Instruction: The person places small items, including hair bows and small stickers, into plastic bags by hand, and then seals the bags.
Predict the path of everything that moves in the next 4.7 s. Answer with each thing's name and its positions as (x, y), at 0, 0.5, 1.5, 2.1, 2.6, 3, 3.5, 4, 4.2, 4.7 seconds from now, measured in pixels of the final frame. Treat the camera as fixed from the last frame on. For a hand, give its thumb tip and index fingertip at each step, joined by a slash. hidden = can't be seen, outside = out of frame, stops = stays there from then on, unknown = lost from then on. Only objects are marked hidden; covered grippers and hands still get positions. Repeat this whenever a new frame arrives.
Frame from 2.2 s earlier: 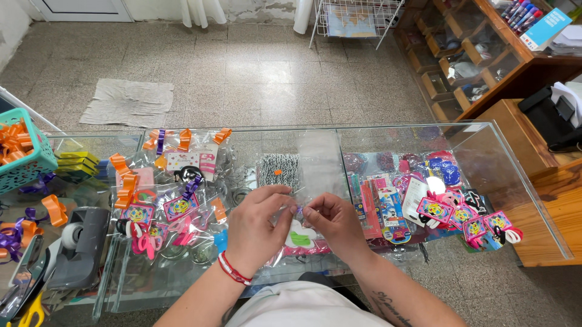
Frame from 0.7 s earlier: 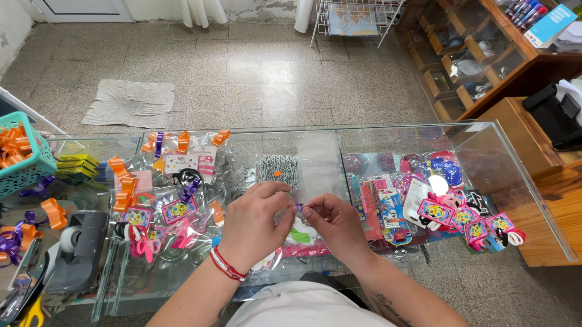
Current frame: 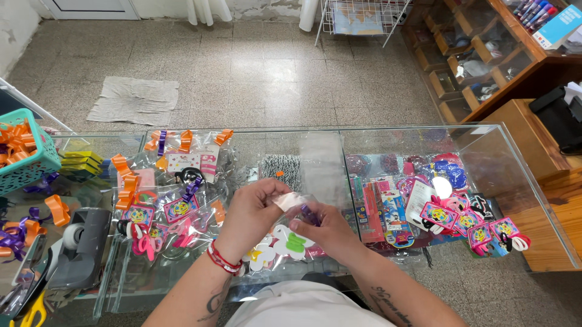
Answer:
clear plastic bag: (294, 218) (302, 220) (297, 231) (290, 236) (297, 236) (292, 236) (301, 238) stops
purple ribbon bow: (309, 214) hidden hidden hidden (312, 235) hidden hidden hidden hidden (306, 248)
left hand: (289, 201)/(292, 196) (286, 208)/(289, 198) (298, 211)/(297, 214) (291, 212)/(292, 211) (291, 217)/(295, 214) (296, 220)/(300, 220) (300, 223)/(307, 223) (302, 219)/(302, 227) (302, 216)/(301, 225) (298, 227)/(304, 227)
right hand: (289, 225)/(291, 216) (305, 220)/(302, 212) (314, 212)/(304, 208) (303, 224)/(291, 224) (318, 212)/(304, 222) (298, 221)/(301, 218) (312, 221)/(314, 223) (308, 223)/(310, 225) (310, 221)/(311, 225) (312, 228)/(315, 232)

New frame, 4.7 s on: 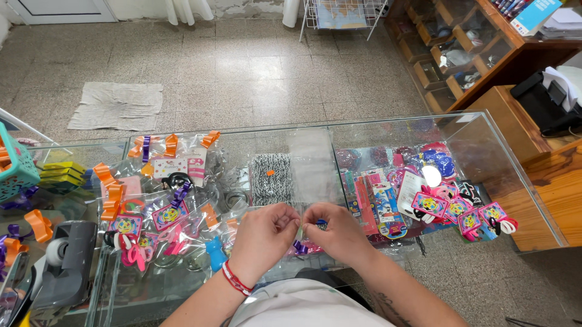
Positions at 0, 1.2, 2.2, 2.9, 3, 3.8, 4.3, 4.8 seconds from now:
clear plastic bag: (296, 236) (297, 227) (288, 228) (290, 219) (290, 219) (294, 214) (294, 218) (282, 227)
purple ribbon bow: (300, 247) (289, 238) (303, 229) (303, 221) (303, 221) (300, 234) (300, 242) (302, 245)
left hand: (291, 226)/(296, 226) (283, 202)/(283, 201) (275, 218)/(283, 215) (286, 213)/(289, 222) (285, 210)/(288, 221) (287, 209)/(293, 223) (285, 211)/(287, 219) (272, 204)/(280, 211)
right hand: (305, 226)/(308, 230) (293, 235)/(294, 226) (304, 226)/(299, 225) (304, 223)/(306, 222) (304, 222)/(308, 223) (303, 234)/(308, 232) (304, 240)/(311, 246) (318, 237)/(305, 227)

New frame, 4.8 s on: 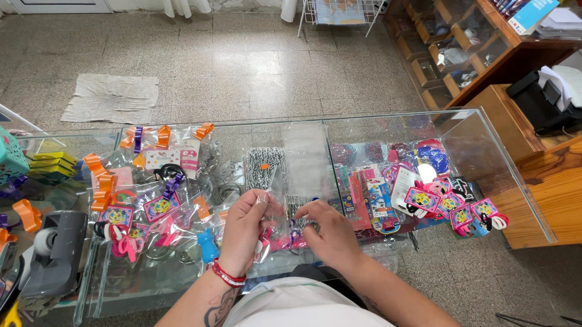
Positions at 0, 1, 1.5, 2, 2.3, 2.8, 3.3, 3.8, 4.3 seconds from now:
clear plastic bag: (276, 218) (283, 219) (272, 216) (273, 217) (269, 205) (275, 194) (266, 170) (301, 134) (306, 148)
white flower card with green clips: hidden hidden hidden (271, 227) (286, 206) (268, 203) (246, 189) (249, 199) (236, 199)
left hand: (266, 195)/(274, 202) (282, 213)/(281, 230) (277, 208)/(270, 219) (265, 184)/(254, 211) (237, 193)/(233, 213) (253, 217)/(263, 201) (247, 207)/(256, 191) (245, 187)/(249, 184) (231, 189)/(233, 184)
right hand: (311, 228)/(299, 219) (297, 208)/(300, 208) (363, 185)/(364, 178) (274, 244)/(286, 204) (302, 195)/(302, 191) (277, 173)/(272, 171) (267, 135)/(268, 137) (336, 88)/(333, 86) (318, 136)/(315, 133)

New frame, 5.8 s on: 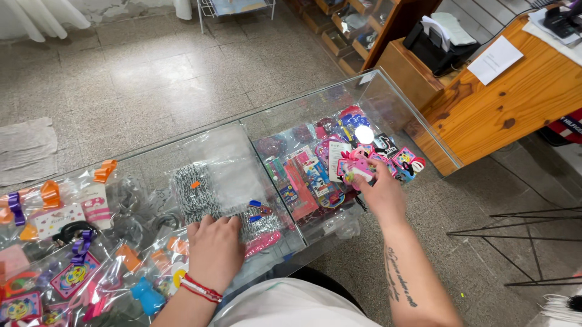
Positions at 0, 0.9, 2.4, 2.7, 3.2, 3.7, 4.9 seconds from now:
white flower card with green clips: (361, 172) (342, 195) hidden hidden hidden hidden hidden
purple ribbon bow: hidden (202, 253) outside hidden hidden hidden hidden
orange ribbon bow: (128, 257) (128, 257) (128, 257) (128, 257) (128, 257) (143, 261) (160, 257)
left hand: (238, 246)/(234, 239) (195, 237)/(182, 231) outside outside (120, 302)/(91, 297) (138, 283)/(125, 271) (126, 294)/(139, 290)
right hand: (357, 174)/(371, 161) (216, 258)/(205, 246) (211, 231)/(205, 225) (182, 277)/(169, 268) (172, 255)/(153, 262) (154, 264)/(146, 265) (158, 257)/(152, 259)

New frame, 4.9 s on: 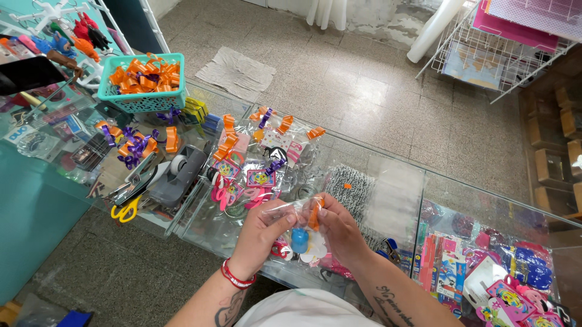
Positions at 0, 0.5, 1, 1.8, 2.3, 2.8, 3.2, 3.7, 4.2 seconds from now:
clear bag with blue item: (299, 234) (308, 248) (324, 265) (234, 242) (194, 227) (211, 212) (193, 205) (153, 229) (153, 230)
orange ribbon bow: (315, 213) (318, 220) (331, 231) (257, 205) (230, 194) (252, 187) (273, 179) (193, 145) (155, 153)
left hand: (297, 217)/(300, 221) (303, 230)/(306, 231) (319, 247)/(322, 246) (222, 226)/(228, 231) (180, 212)/(190, 214) (192, 196)/(206, 205) (185, 190)/(199, 196) (148, 213)/(161, 217) (146, 210)/(154, 208)
right hand: (318, 212)/(311, 209) (321, 220)/(311, 207) (334, 235)/(323, 224) (249, 210)/(239, 202) (217, 199)/(211, 188) (236, 190)/(236, 180) (260, 171)/(259, 165) (183, 148)/(183, 139) (151, 150)/(151, 148)

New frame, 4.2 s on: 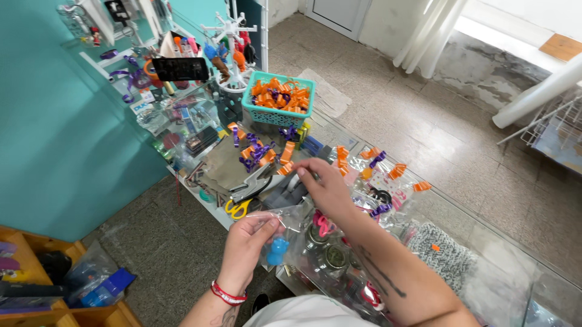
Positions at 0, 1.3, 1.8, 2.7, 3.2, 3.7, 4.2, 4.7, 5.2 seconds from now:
clear bag with blue item: (279, 241) (358, 251) (361, 251) (374, 258) (399, 259) (428, 270) (429, 271) (444, 277) (461, 287)
left hand: (277, 221)/(281, 220) (361, 239)/(361, 239) (357, 235)/(356, 237) (374, 242)/(372, 245) (405, 244)/(400, 245) (440, 264)/(438, 262) (444, 276)/(447, 266) (449, 276)/(450, 277) (457, 277)/(462, 283)
right hand: (299, 170)/(294, 166) (367, 233)/(369, 231) (377, 240)/(373, 240) (378, 246)/(382, 243) (442, 262)/(414, 249) (435, 267)/(430, 267) (442, 274)/(441, 272) (446, 280)/(451, 280) (454, 286)/(467, 288)

